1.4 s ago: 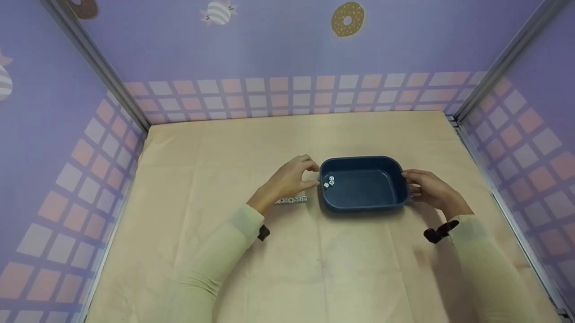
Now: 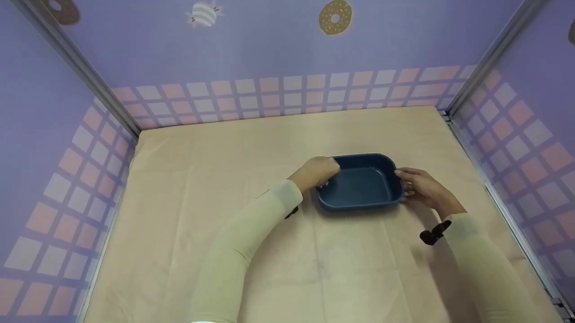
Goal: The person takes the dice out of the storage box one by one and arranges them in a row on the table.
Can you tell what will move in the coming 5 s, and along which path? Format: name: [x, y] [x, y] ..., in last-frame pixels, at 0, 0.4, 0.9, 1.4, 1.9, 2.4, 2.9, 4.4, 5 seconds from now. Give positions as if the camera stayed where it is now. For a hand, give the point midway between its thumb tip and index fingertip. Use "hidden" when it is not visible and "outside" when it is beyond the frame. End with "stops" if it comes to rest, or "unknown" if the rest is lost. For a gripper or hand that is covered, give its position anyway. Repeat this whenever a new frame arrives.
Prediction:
small white die: hidden hidden [323, 171] [275, 176] [251, 198] [248, 204] [248, 205] hidden [248, 206]
left hand: [323, 176] [326, 175] [320, 167] [273, 174] [249, 194] [247, 201] [249, 201] [323, 176] [331, 179]

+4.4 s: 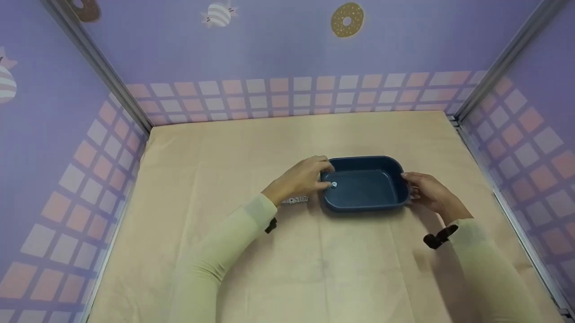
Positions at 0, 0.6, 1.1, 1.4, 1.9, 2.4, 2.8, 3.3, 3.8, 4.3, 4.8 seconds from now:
small white die: [334, 184] hidden hidden hidden hidden [301, 176] [258, 188] [250, 201] stops
left hand: [330, 176] [338, 180] [336, 180] [335, 179] [338, 175] [306, 172] [262, 184] [249, 197] [250, 199] [252, 200] [260, 198]

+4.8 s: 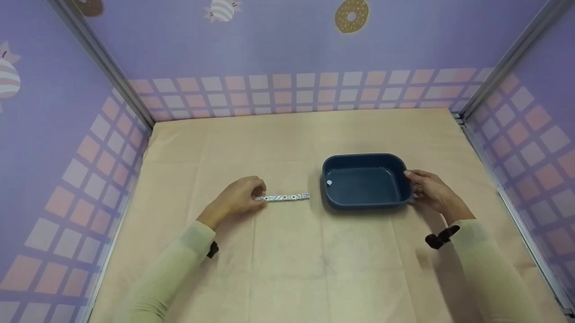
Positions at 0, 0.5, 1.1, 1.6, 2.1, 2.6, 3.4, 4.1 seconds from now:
small white die: [329, 182] [329, 182] hidden hidden hidden hidden [245, 195] [248, 199]
left hand: [263, 194] [308, 173] [333, 175] [330, 175] [332, 178] [327, 175] [243, 191] [250, 196]

